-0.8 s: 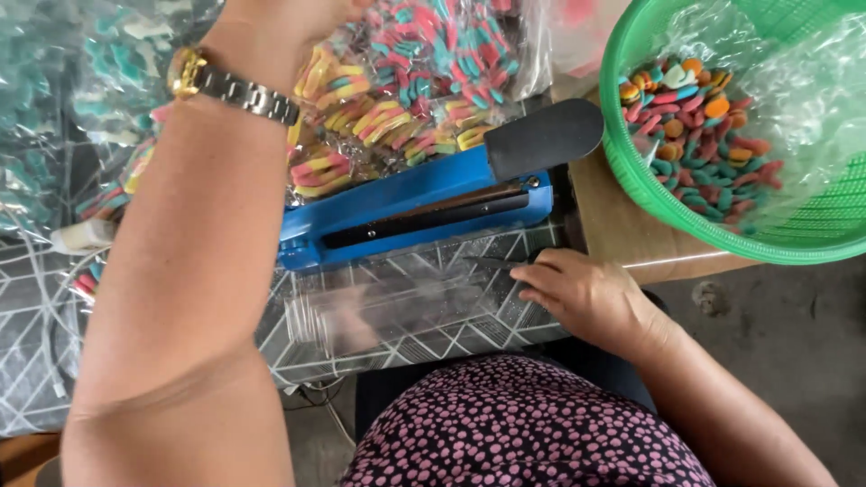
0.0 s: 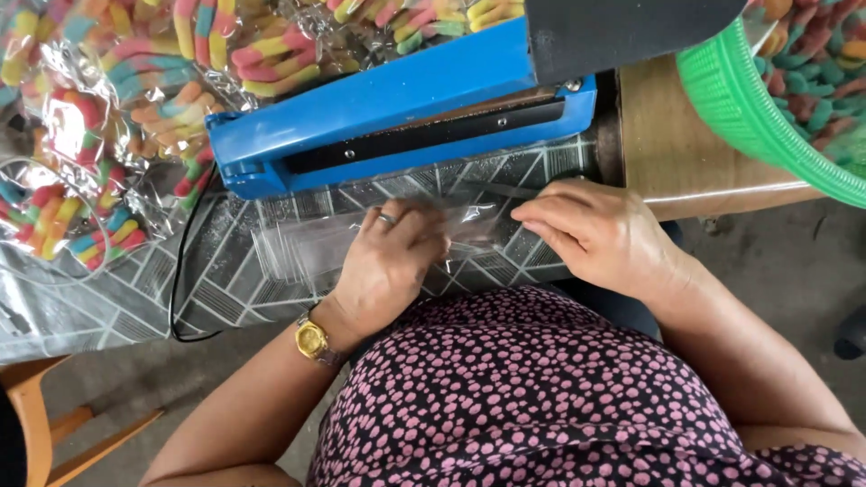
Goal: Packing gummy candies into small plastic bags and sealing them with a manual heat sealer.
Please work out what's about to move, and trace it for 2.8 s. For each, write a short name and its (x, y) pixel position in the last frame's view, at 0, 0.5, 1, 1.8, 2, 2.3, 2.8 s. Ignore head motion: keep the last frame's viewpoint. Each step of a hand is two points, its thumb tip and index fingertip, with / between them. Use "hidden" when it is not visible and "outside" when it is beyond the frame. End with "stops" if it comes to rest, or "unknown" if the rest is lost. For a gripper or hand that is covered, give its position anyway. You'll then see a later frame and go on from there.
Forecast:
small clear plastic bag: (403, 235) (407, 237) (427, 240) (497, 243) (520, 240) stops
left hand: (453, 251)/(443, 249) (441, 231)/(445, 221) (466, 269)/(484, 255) (514, 229)/(503, 261) (532, 235)/(518, 255) (523, 233)/(529, 237) (518, 238)/(528, 235)
right hand: (527, 221)/(518, 217) (517, 224)/(508, 220) (491, 225)/(485, 228) (560, 206)/(552, 214) (548, 223)/(551, 212) (625, 194)/(633, 179) outside

